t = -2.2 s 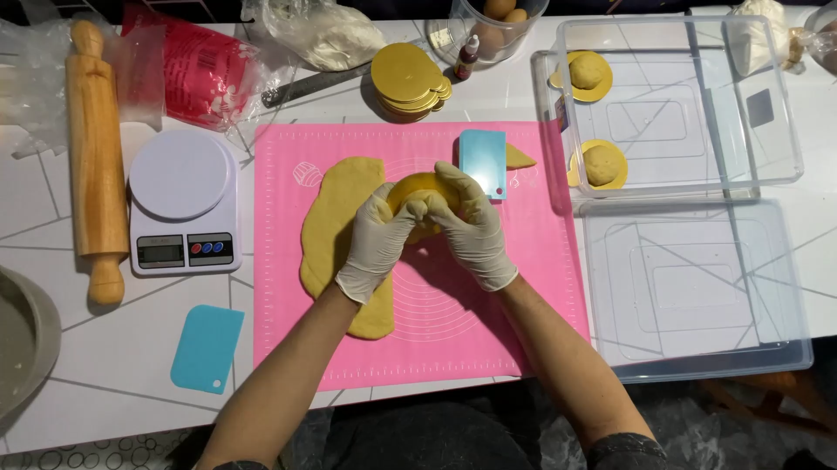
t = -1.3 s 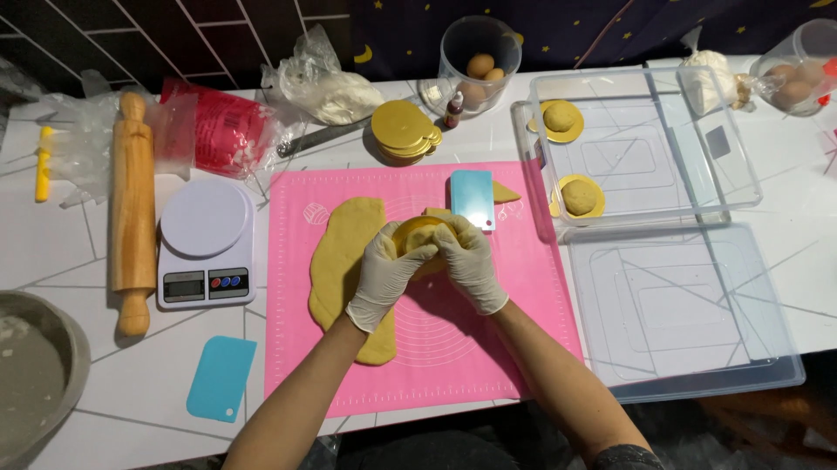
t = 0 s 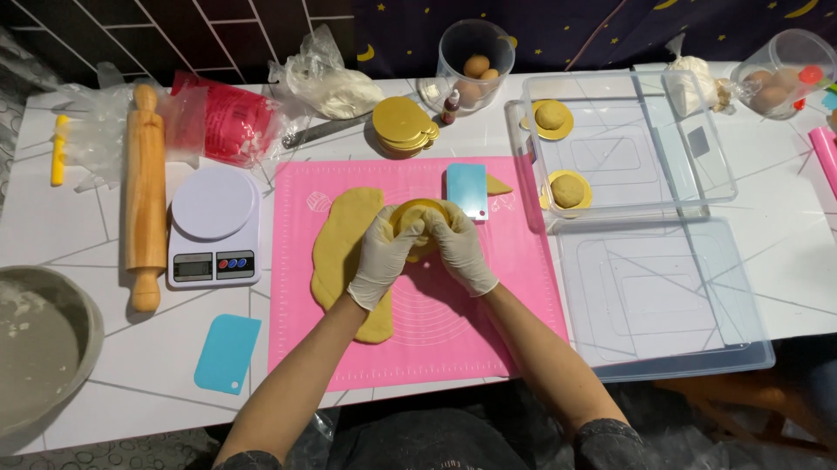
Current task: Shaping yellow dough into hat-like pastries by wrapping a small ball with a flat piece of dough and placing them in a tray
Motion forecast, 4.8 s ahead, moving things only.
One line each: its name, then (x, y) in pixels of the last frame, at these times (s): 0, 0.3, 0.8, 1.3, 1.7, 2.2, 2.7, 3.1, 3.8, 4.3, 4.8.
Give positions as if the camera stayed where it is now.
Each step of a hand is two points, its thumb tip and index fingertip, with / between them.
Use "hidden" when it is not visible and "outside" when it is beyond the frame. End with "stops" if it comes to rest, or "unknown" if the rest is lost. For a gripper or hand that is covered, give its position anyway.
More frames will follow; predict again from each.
left hand: (430, 220)/(418, 210) (423, 223)/(420, 219) (419, 215)/(414, 211) (413, 215)/(399, 211) (422, 215)/(411, 199) (433, 232)/(419, 203) (443, 237)/(423, 201) (406, 210)/(407, 202) (426, 216)/(413, 200) (392, 200)/(396, 185) (396, 200)/(405, 187)
right hand: (426, 209)/(427, 203) (428, 207)/(432, 207) (421, 212)/(423, 200) (387, 248)/(405, 210) (411, 222)/(423, 198) (426, 208)/(431, 201) (437, 205)/(435, 207) (404, 228)/(414, 201) (409, 218)/(420, 196) (436, 211)/(434, 177) (450, 211)/(423, 188)

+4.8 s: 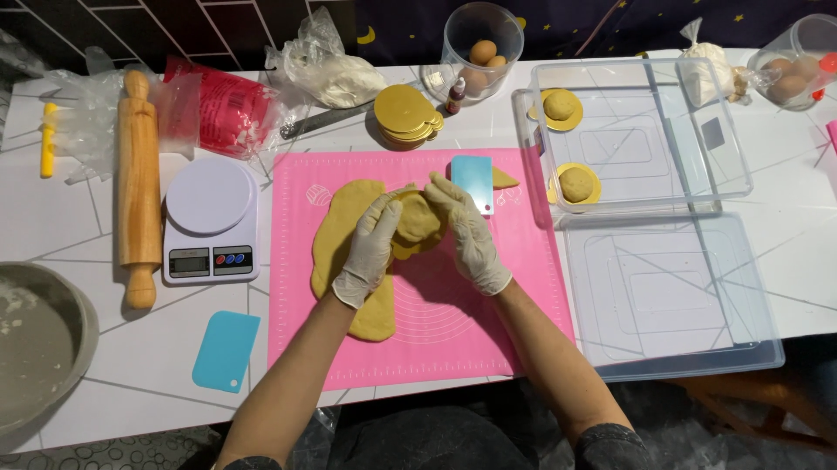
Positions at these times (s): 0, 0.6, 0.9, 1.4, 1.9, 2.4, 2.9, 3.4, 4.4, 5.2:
left hand: (399, 197)/(409, 183) (424, 225)/(406, 187) (428, 227)/(405, 188) (433, 214)/(430, 192) (409, 204)/(408, 193) (434, 229)/(418, 201) (427, 222)/(412, 203) (422, 207)/(416, 207) (423, 211)/(412, 197) (418, 217)/(419, 208)
right hand: (456, 209)/(428, 184) (443, 206)/(435, 177) (439, 200)/(440, 197) (439, 199)/(440, 186) (449, 209)/(425, 187) (450, 216)/(422, 193) (445, 220)/(419, 198) (410, 224)/(414, 194) (406, 243)/(419, 195) (405, 243)/(427, 189)

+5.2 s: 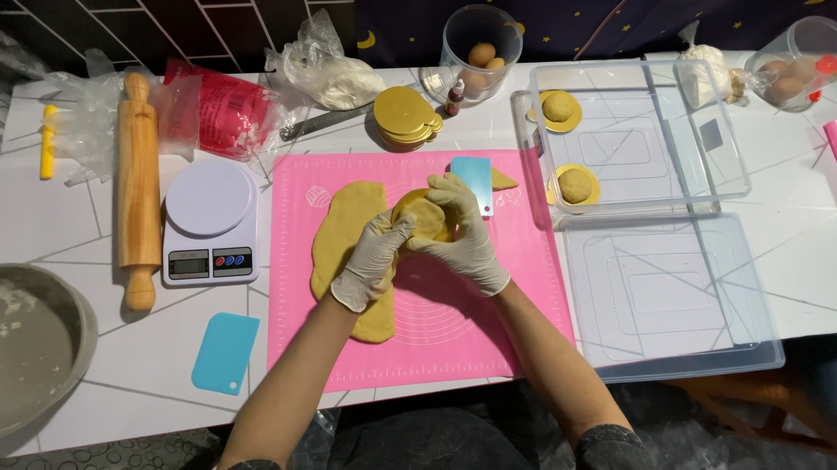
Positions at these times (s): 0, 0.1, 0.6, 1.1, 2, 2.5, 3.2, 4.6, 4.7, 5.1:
yellow dough ball on a round gold base: (422, 218) (421, 223) (423, 227) (424, 230) (424, 233) (422, 233) (420, 215) (422, 235) stops
left hand: (417, 219)/(418, 210) (422, 212)/(422, 203) (438, 227)/(432, 202) (435, 229)/(429, 216) (427, 229)/(427, 217) (432, 234)/(428, 219) (421, 209)/(419, 193) (401, 195)/(421, 209) (397, 199)/(418, 213) (423, 205)/(430, 217)
right hand: (404, 246)/(426, 192) (400, 255)/(423, 190) (399, 251)/(417, 202) (399, 259)/(420, 198) (399, 261)/(417, 212) (397, 271)/(411, 204) (405, 246)/(425, 189) (396, 259)/(410, 213) (397, 259)/(409, 210) (402, 257)/(414, 192)

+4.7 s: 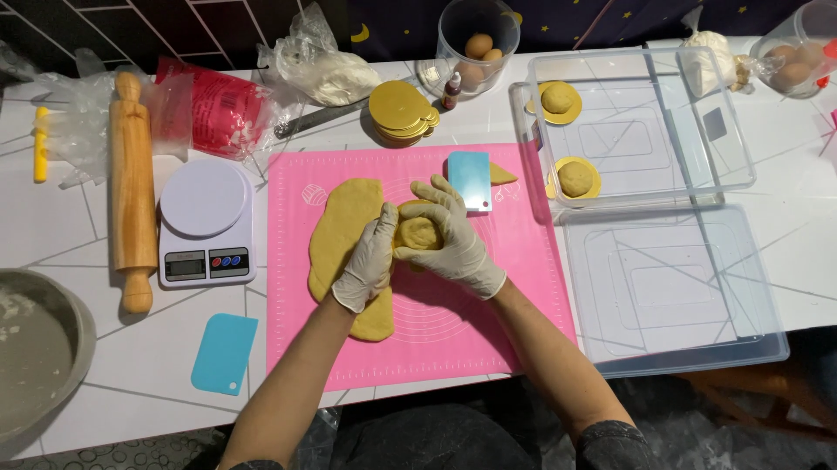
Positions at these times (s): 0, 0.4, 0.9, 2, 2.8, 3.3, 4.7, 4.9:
yellow dough ball on a round gold base: (418, 231) (419, 230) (405, 214) (421, 216) (404, 211) (396, 218) (401, 213) (399, 212)
left hand: (392, 197)/(414, 210) (418, 202)/(426, 214) (381, 193)/(399, 195) (427, 218)/(422, 210) (417, 213)/(397, 191) (416, 213)/(394, 202) (394, 202)/(386, 192) (392, 200)/(384, 185)
right hand: (393, 257)/(404, 208) (398, 255)/(409, 189) (433, 223)/(416, 182) (425, 212)/(437, 176) (419, 220)/(430, 180) (406, 235)/(418, 187) stops

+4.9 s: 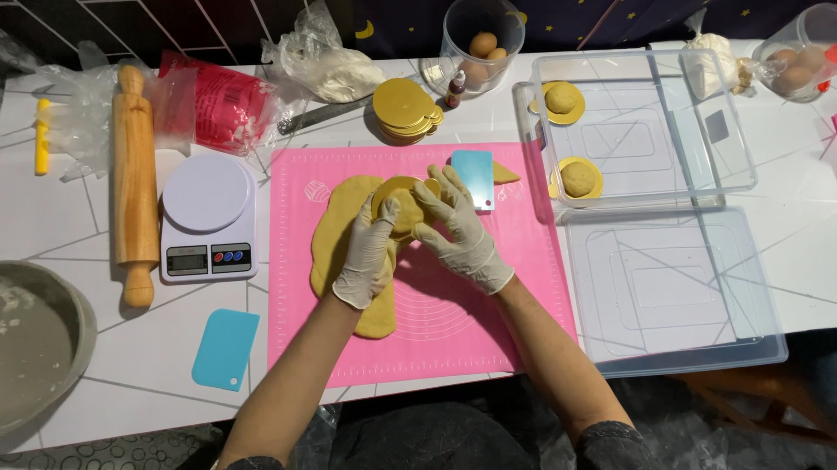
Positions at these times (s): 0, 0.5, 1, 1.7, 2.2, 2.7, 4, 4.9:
yellow dough ball on a round gold base: (403, 209) (401, 216) (410, 223) (402, 210) (389, 212) (394, 221) (405, 203) (427, 215)
left hand: (396, 197)/(388, 183) (418, 211)/(398, 188) (422, 224)/(410, 199) (382, 193)/(383, 178) (382, 193)/(374, 183) (412, 211)/(393, 189) (395, 203)/(387, 174) (431, 224)/(412, 190)
right hand: (411, 229)/(416, 185) (435, 221)/(410, 190) (412, 247)/(413, 198) (422, 225)/(415, 187) (419, 234)/(404, 195) (426, 228)/(407, 196) (422, 217)/(433, 173) (447, 195)/(461, 165)

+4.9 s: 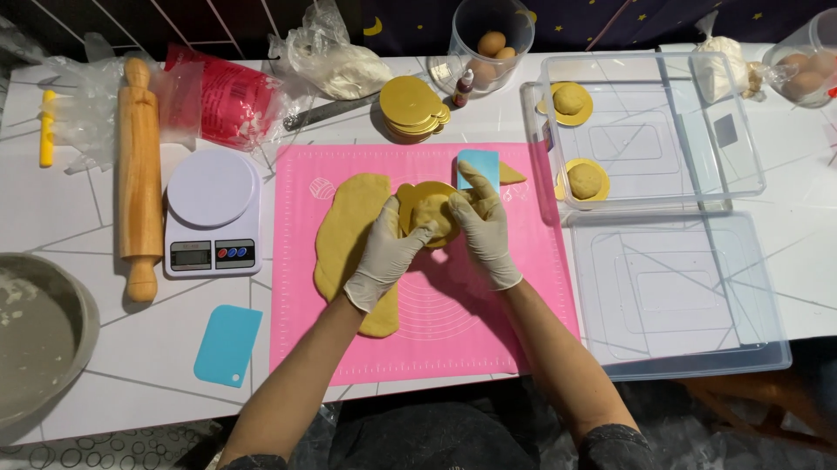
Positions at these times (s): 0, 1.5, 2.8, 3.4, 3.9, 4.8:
yellow dough ball on a round gold base: (432, 214) (413, 222) (409, 224) (415, 214) (422, 214) (432, 224)
left hand: (436, 224)/(417, 190) (427, 224)/(415, 202) (432, 225)/(417, 202) (403, 197)/(410, 187) (411, 196)/(422, 197) (420, 201)/(433, 203)
right hand: (452, 195)/(466, 165) (458, 219)/(420, 197) (458, 223)/(426, 186) (470, 209)/(436, 181) (410, 247)/(428, 184) (407, 256)/(425, 194)

